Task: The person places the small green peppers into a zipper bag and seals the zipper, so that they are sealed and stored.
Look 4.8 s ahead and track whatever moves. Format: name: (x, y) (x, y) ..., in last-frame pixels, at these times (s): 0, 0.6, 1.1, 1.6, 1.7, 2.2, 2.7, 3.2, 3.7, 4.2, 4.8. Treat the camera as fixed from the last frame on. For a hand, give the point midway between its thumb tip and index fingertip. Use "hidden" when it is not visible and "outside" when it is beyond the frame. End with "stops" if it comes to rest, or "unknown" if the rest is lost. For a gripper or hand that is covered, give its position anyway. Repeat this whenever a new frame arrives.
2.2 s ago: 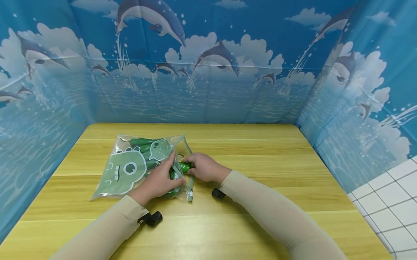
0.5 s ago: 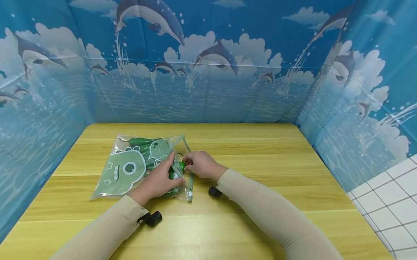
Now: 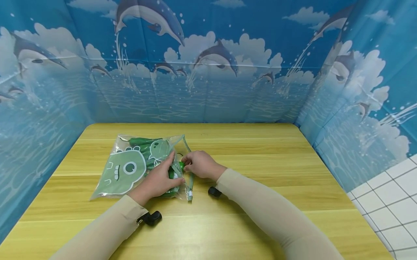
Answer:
right hand: (189, 166) (187, 166) (188, 165) (194, 160) (196, 159) (198, 160) stops

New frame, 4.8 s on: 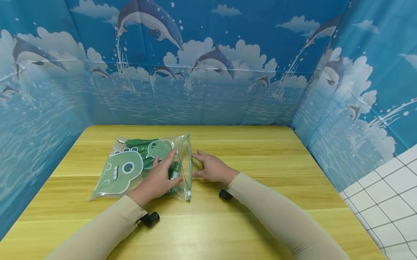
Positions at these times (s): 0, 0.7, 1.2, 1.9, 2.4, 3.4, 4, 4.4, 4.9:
left hand: (186, 163) (187, 180) (183, 195) (185, 195) (186, 193) (189, 192) (188, 191) (187, 188) (188, 181)

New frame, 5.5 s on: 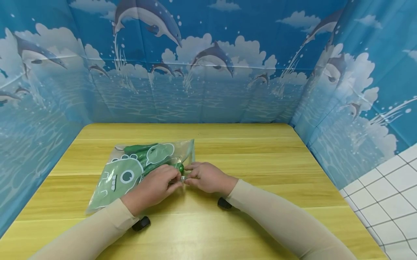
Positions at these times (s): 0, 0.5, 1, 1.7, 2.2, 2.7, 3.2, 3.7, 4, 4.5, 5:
left hand: (187, 184) (184, 175) (180, 166) (178, 164) (178, 160) (178, 161) stops
right hand: (192, 183) (194, 185) (187, 166) (185, 163) (183, 162) (184, 161) (182, 164) stops

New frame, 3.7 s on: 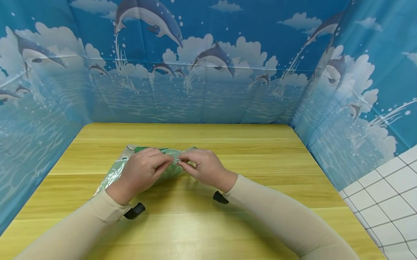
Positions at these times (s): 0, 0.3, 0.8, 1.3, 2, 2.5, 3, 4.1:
right hand: (184, 163) (184, 164) (184, 165) (184, 165) (185, 167) (188, 167) (190, 166) (193, 166)

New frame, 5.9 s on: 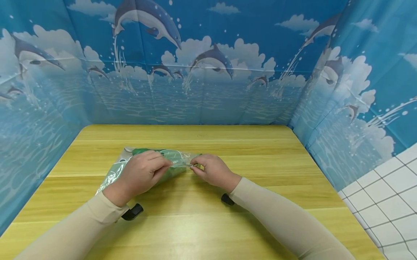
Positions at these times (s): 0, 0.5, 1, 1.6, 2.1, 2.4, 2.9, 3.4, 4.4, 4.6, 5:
left hand: (177, 166) (177, 167) (178, 168) (180, 170) (180, 171) (181, 172) (185, 172) (186, 174) (183, 173) stops

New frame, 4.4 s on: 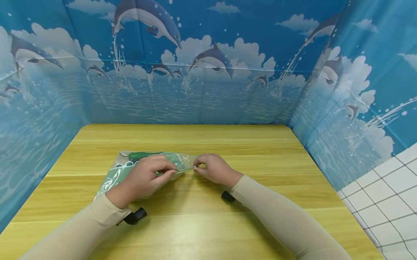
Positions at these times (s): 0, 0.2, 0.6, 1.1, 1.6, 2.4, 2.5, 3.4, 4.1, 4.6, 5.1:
clear zipper bag with green dinosaur print: (146, 172) (146, 172) (145, 172) (145, 173) (147, 174) (151, 177) stops
right hand: (200, 170) (200, 169) (201, 169) (202, 167) (204, 166) (207, 166) (208, 166) (211, 168) stops

